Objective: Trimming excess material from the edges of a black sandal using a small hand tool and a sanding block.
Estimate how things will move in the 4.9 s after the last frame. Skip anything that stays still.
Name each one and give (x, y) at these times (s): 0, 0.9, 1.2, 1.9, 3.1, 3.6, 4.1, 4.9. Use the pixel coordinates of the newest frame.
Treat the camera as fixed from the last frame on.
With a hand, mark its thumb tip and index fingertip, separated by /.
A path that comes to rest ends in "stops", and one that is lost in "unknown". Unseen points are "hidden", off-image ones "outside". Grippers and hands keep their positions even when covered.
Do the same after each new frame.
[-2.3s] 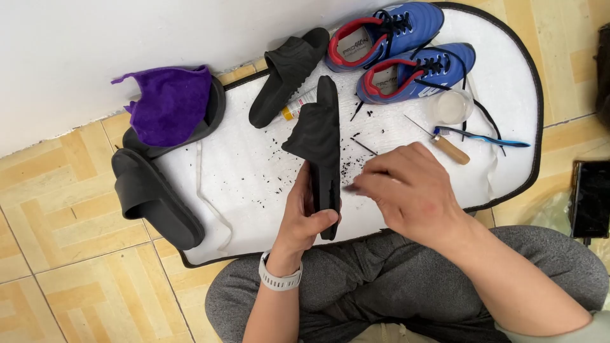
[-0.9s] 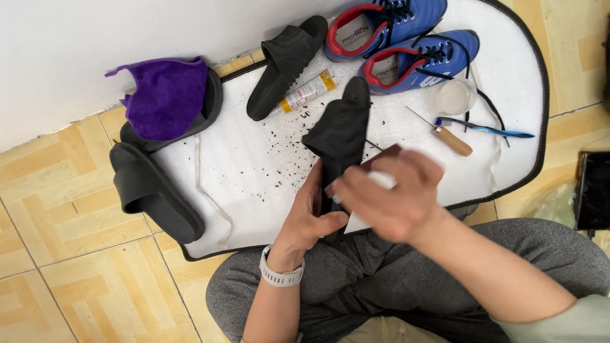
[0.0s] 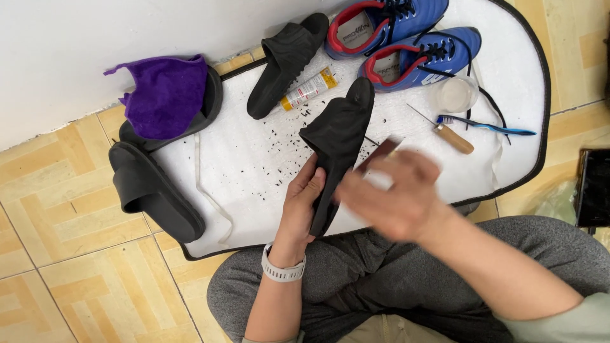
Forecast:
reddish-brown sanding block: (374, 158) (387, 145) (388, 144) (372, 182) (364, 185) (382, 162) (384, 155) (389, 154)
left hand: (320, 166)/(322, 149) (320, 167)/(322, 151) (322, 168)/(325, 152) (319, 172)/(327, 152) (316, 170)/(316, 153) (321, 170)/(318, 152) (324, 171)/(323, 154) (327, 174)/(334, 154)
right hand: (342, 188)/(344, 197) (346, 167)/(357, 168) (347, 172)/(354, 175) (338, 214)/(340, 220) (334, 212)/(332, 224) (354, 191)/(349, 201) (355, 183)/(349, 192) (351, 179)/(356, 191)

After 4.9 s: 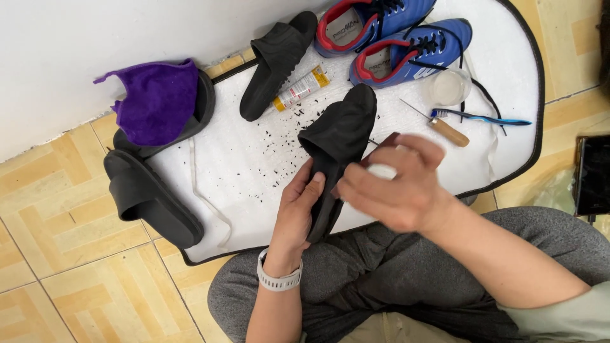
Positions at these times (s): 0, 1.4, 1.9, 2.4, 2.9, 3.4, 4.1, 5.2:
reddish-brown sanding block: (378, 152) (359, 180) (353, 194) (349, 205) (387, 162) (349, 199) (353, 202) hidden
right hand: (341, 179)/(348, 191) (340, 216)/(339, 215) (340, 188)/(341, 187) (312, 248)/(317, 248) (363, 190)/(355, 190) (310, 244)/(315, 243) (308, 249)/(315, 250) (340, 197)/(341, 204)

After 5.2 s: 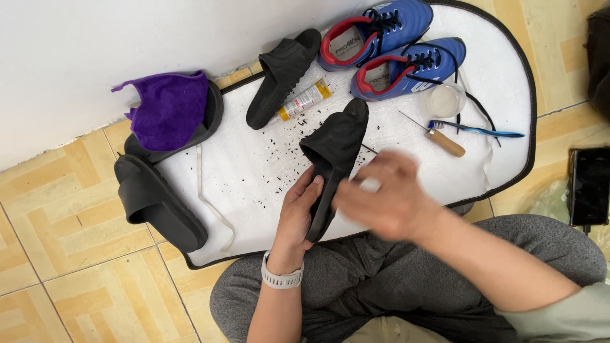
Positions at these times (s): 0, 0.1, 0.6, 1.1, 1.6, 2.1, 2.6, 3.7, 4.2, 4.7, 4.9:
black slide sandal: (334, 164) (331, 163) (281, 141) (280, 143) (277, 139) (273, 144) (273, 154) (273, 170) stops
reddish-brown sanding block: hidden hidden (393, 142) (417, 143) stops
trimming tool with pale wooden handle: (371, 150) (371, 150) (371, 150) (373, 158) (344, 187) (333, 184) (328, 222) (325, 224) (335, 212) (331, 224) (332, 219)
left hand: (319, 175)/(321, 162) (317, 176)/(320, 162) (274, 162)/(293, 161) (275, 162)/(292, 166) (273, 160)/(290, 164) (270, 159)/(289, 163) (280, 175)/(296, 169) (286, 193)/(301, 183) (291, 190)/(282, 173) (284, 189)/(295, 184) (290, 188)/(289, 176)
right hand: (340, 198)/(341, 205) (331, 206)/(331, 217) (401, 141)/(397, 142) (388, 166)/(391, 154) (364, 188)/(363, 187) (362, 189)/(344, 174) (338, 228)/(338, 234) (334, 235)/(338, 237) (342, 223)/(337, 206) (338, 233)/(340, 229) (336, 227)/(340, 223)

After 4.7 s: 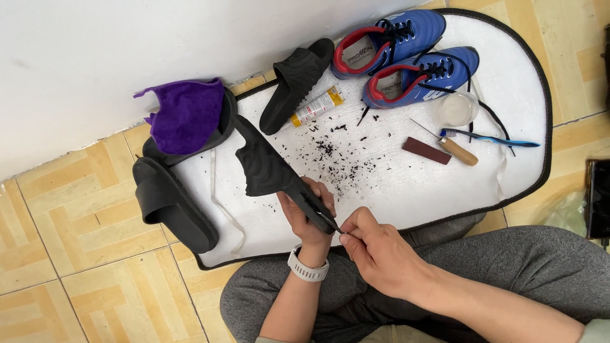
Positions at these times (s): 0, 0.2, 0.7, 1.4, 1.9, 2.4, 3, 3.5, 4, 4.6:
black slide sandal: (276, 174) (280, 174) (288, 171) (304, 157) (299, 149) (330, 167) (305, 161) (305, 161) (307, 161) (284, 157)
trimming tool with pale wooden handle: (338, 230) (338, 225) (368, 260) (386, 235) (348, 195) (396, 168) (390, 192) (396, 183) (392, 201) (384, 213)
left hand: (293, 194)/(304, 189) (299, 193)/(298, 181) (302, 192)/(308, 183) (299, 182)/(292, 159) (301, 167)/(307, 155) (324, 171)/(322, 167) (303, 164)/(295, 166) (303, 164)/(303, 168) (303, 167)/(299, 169) (281, 165)/(276, 167)
right hand: (345, 238)/(348, 235) (343, 232)/(348, 228) (340, 228)/(341, 224) (359, 214)/(353, 213) (370, 192)/(354, 196) (363, 174)/(358, 185) (355, 192)/(353, 198) (369, 181)/(357, 179) (352, 191)/(353, 196) (349, 203)/(349, 211)

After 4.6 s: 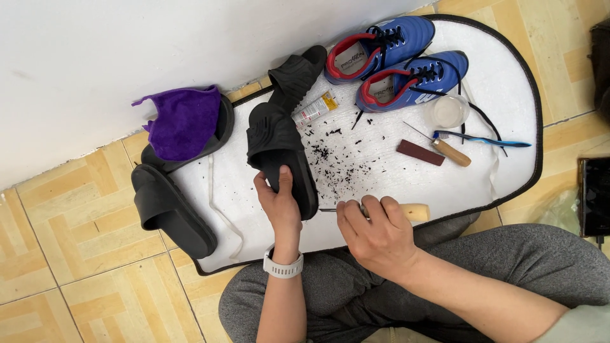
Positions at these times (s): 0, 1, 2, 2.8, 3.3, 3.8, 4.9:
black slide sandal: (280, 160) (305, 164) (270, 158) (295, 166) (317, 176) (300, 171) (268, 161)
trimming tool with pale wooden handle: (377, 212) (391, 185) (378, 221) (350, 225) (384, 175) (387, 218) (352, 237)
left hand: (278, 167)/(273, 170) (303, 168)/(301, 170) (272, 167)/(271, 172) (305, 186)/(312, 179) (319, 198)/(323, 176) (295, 193)/(317, 185) (284, 182)/(269, 166)
right hand: (343, 203)/(344, 210) (356, 177)/(354, 179) (348, 216)/(346, 217) (334, 212)/(327, 195) (361, 166)/(355, 179) (358, 189)/(360, 219) (357, 227)/(341, 215)

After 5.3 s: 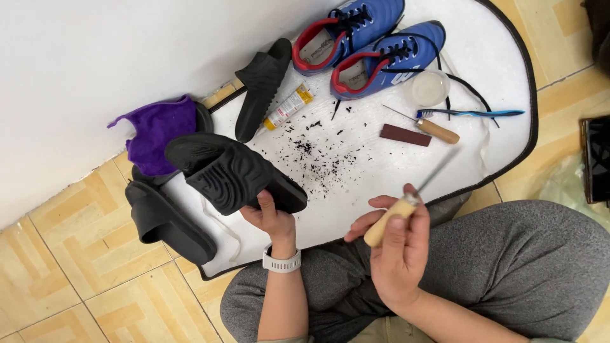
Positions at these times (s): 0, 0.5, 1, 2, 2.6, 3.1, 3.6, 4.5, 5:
black slide sandal: (235, 176) (235, 179) (228, 182) (225, 187) (225, 184) (250, 172) (255, 171) (254, 170) (253, 166)
trimming tool with pale wooden handle: (407, 202) (324, 226) (392, 218) (379, 139) (372, 154) stops
awl with brown wooden handle: (429, 127) (429, 127) (429, 127) (429, 127) (382, 172) (307, 243) (306, 233) (315, 229) (316, 241)
left hand: (260, 193)/(246, 182) (263, 197)/(245, 184) (254, 199)/(247, 187) (229, 198)/(238, 193) (229, 194)/(245, 195) (254, 184)/(273, 183) (259, 185)/(277, 185) (259, 186)/(266, 175) (263, 182)/(254, 171)
right hand: (398, 221)/(402, 191) (324, 247)/(318, 226) (371, 236)/(371, 209) (394, 150)/(398, 144) (412, 140)/(420, 132) (320, 281)/(303, 269) (321, 266)/(301, 264) (330, 259)/(327, 258) (336, 277)/(328, 264)

